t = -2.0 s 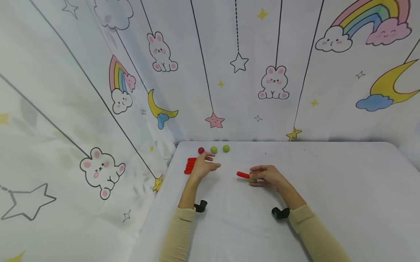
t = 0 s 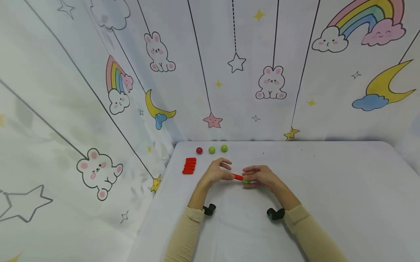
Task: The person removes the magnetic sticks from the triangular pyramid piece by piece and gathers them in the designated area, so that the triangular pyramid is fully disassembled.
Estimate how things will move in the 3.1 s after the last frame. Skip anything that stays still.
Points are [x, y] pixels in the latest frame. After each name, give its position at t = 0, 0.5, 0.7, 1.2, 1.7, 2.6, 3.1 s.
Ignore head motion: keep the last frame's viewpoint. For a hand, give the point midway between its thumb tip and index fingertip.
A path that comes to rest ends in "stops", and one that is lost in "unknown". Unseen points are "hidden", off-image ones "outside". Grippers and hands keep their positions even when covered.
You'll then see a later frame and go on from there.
red magnetic stick: [237, 177] [223, 169] [222, 168] [210, 170] [197, 178] [190, 181] [190, 180]
green magnetic ball: [246, 180] [250, 181] [250, 180] [248, 179] [247, 173] [244, 167] [239, 156]
left hand: [234, 170] [220, 164] [218, 163] [207, 165] [194, 173] [185, 177] [184, 177]
right hand: [245, 174] [250, 174] [250, 174] [248, 174] [247, 172] [244, 164] [239, 154]

